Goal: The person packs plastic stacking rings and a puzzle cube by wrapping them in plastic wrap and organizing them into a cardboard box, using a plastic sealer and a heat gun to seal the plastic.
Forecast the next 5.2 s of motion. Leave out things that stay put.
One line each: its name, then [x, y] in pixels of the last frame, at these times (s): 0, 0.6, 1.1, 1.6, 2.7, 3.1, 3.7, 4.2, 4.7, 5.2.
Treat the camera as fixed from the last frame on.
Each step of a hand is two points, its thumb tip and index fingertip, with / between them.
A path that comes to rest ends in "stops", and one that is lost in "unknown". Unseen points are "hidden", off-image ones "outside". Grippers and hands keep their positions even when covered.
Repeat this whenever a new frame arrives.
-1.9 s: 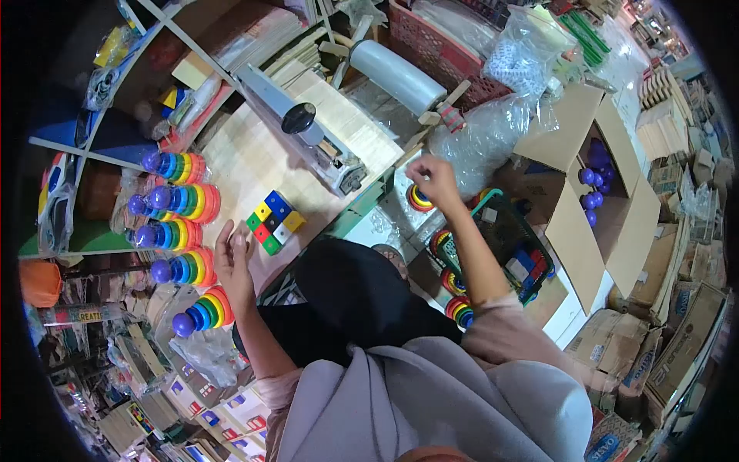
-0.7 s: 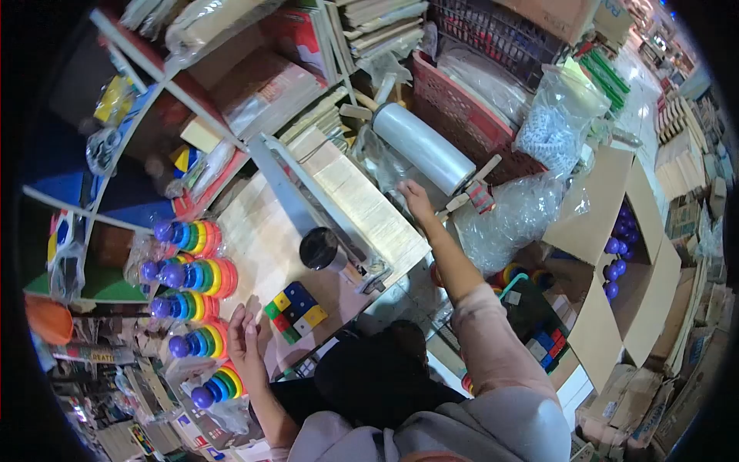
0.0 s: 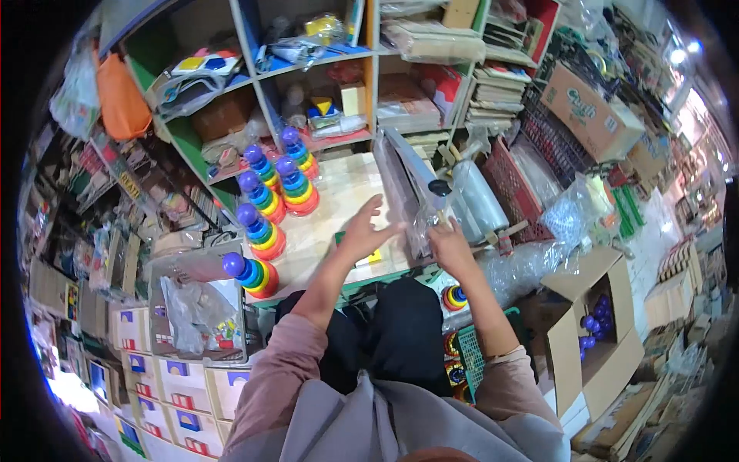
clear plastic wrap piece: [421, 216] [357, 193] [355, 197] [368, 199] [367, 195] [366, 198] [374, 203] [371, 207] [352, 202] [189, 325]
gray lever heat sealer: [413, 185] [413, 185] [413, 185] [413, 185] [413, 185] [413, 185] [395, 182] [391, 185] [394, 194] [406, 186]
left hand: [398, 226]/[380, 196] [322, 195]/[323, 191] [322, 208]/[316, 193] [362, 213]/[337, 181] [364, 201]/[346, 180] [370, 202]/[347, 178] [363, 201]/[340, 179] [361, 200]/[338, 180] [356, 195]/[341, 167] [190, 346]/[169, 327]
right hand: [436, 247]/[432, 237] [381, 256]/[382, 230] [457, 211]/[458, 223] [481, 213]/[484, 208] [415, 158]/[409, 158] [428, 170]/[417, 171] [416, 169]/[422, 182] [413, 187]/[419, 192] [408, 187]/[425, 175] [438, 204]/[438, 201]

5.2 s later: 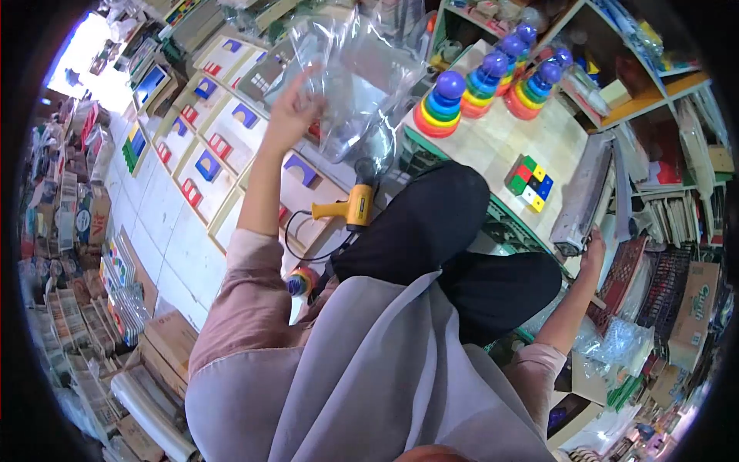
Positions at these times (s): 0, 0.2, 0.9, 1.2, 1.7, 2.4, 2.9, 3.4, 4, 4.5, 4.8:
clear plastic wrap piece: [346, 87] [353, 176] hidden hidden hidden hidden hidden hidden hidden hidden hidden
clear plastic wrap sleeve: hidden hidden [590, 197] [600, 187] [579, 163] [581, 169] [583, 167] [582, 163] [581, 164] [582, 168] [587, 162]
left hand: [325, 106]/[318, 70] [329, 195]/[337, 173] [450, 167]/[453, 164] [590, 183]/[585, 160] [558, 157]/[563, 144] [568, 159]/[568, 155] [568, 174]/[569, 170] [573, 156]/[570, 152] [557, 163]/[570, 171] [560, 166]/[579, 155] [562, 173]/[589, 165]
right hand: [595, 228]/[593, 224] [597, 229]/[597, 228] [582, 222]/[583, 221] [581, 195]/[584, 191] [568, 218]/[572, 216] [564, 188]/[557, 191] [577, 179]/[569, 182] [570, 179]/[565, 186] [575, 188]/[566, 192] [564, 199]/[565, 204] [569, 168]/[572, 157]

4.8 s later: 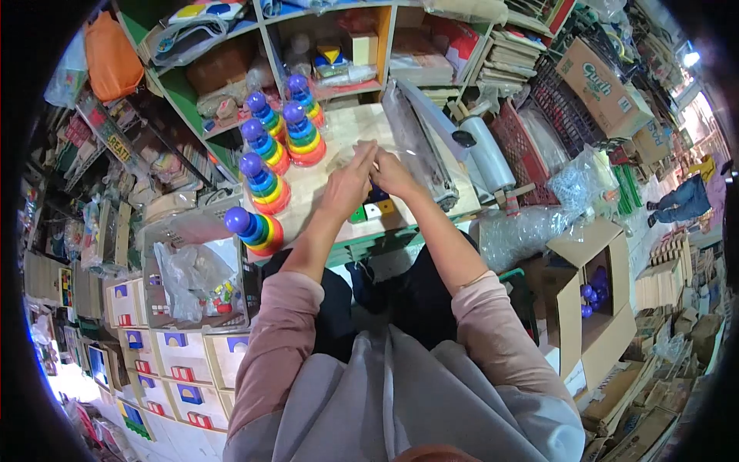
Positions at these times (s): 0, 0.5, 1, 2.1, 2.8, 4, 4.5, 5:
multicolored puzzle cube: [373, 204] [373, 204] [373, 204] [359, 194] [384, 186] [357, 153] [346, 157] [353, 159]
clear plastic wrap sleeve: [375, 141] [367, 140] [373, 149] [362, 153] [362, 145] [363, 158] [360, 176] [383, 176]
left hand: [365, 175]/[374, 146] [370, 188]/[381, 155] [358, 173]/[361, 157] [339, 166]/[349, 164] [347, 167]/[353, 144] [367, 191]/[380, 159] [343, 171]/[328, 163] [325, 151]/[351, 135]
right hand: [370, 161]/[365, 151] [345, 149]/[350, 124] [451, 194]/[452, 191] [342, 224]/[357, 177] [399, 183]/[385, 171] [352, 164]/[355, 131] [343, 175]/[346, 141] [357, 170]/[369, 130]

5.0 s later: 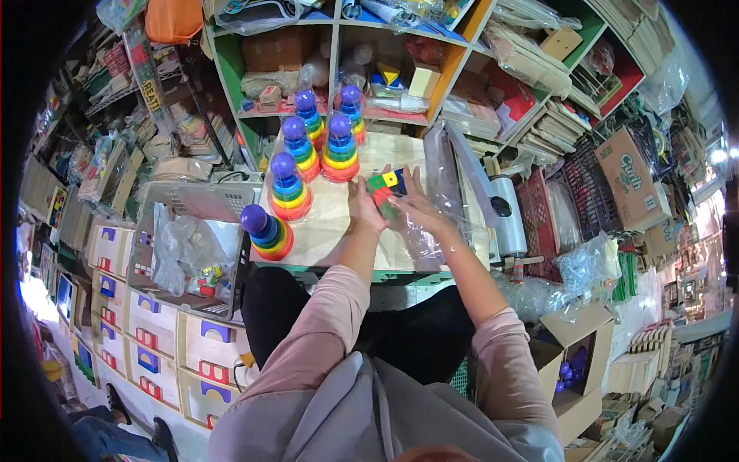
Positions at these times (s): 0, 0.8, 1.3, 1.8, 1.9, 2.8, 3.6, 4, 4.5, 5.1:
multicolored puzzle cube: [387, 192] [391, 183] [383, 172] [383, 174] [384, 174] [403, 172] [421, 174] [419, 169] [423, 167] [430, 161]
clear plastic wrap sleeve: [410, 217] [418, 215] [410, 215] [399, 224] [395, 221] [426, 211] [429, 206] stops
left hand: [360, 174]/[390, 166] [363, 175]/[394, 167] [342, 164]/[386, 155] [344, 165]/[386, 160] [346, 163]/[390, 157] [369, 153]/[412, 157] [390, 155]/[432, 162] [389, 150]/[428, 158] [391, 147]/[426, 154] [429, 163]/[430, 160]
right hand: [388, 205]/[409, 167] [406, 205]/[421, 176] [461, 279]/[462, 258] [408, 284]/[405, 276] [417, 266]/[416, 240] [509, 237]/[503, 236] [468, 159]/[463, 152] [479, 162]/[473, 158] [473, 161]/[471, 157] [457, 185]/[460, 177]

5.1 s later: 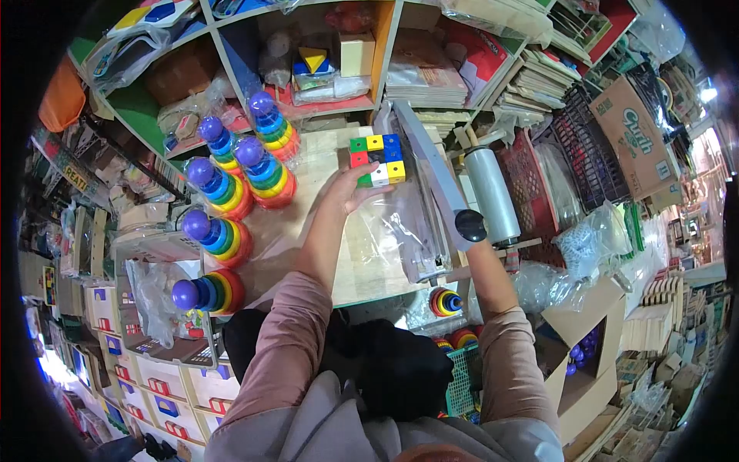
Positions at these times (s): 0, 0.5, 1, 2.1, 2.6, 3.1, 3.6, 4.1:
multicolored puzzle cube: [376, 159] [380, 160] [383, 158] [383, 157] [282, 158] [301, 275] [283, 263] [286, 271]
clear plastic wrap sleeve: [390, 208] [394, 211] [394, 209] [387, 212] [329, 235] [331, 319] [321, 324] [314, 312]
left hand: [375, 164]/[379, 157] [383, 169]/[379, 157] [384, 165]/[382, 154] [386, 164]/[384, 155] [282, 182]/[286, 154] [296, 273]/[297, 261] [288, 276]/[271, 251] [289, 304]/[266, 278]
right hand: [421, 178]/[425, 164] [425, 195]/[429, 177] [490, 167]/[467, 157] [430, 213]/[439, 204] [424, 201]/[452, 172] [315, 291]/[316, 283] [291, 268]/[289, 242] [311, 290]/[308, 264]

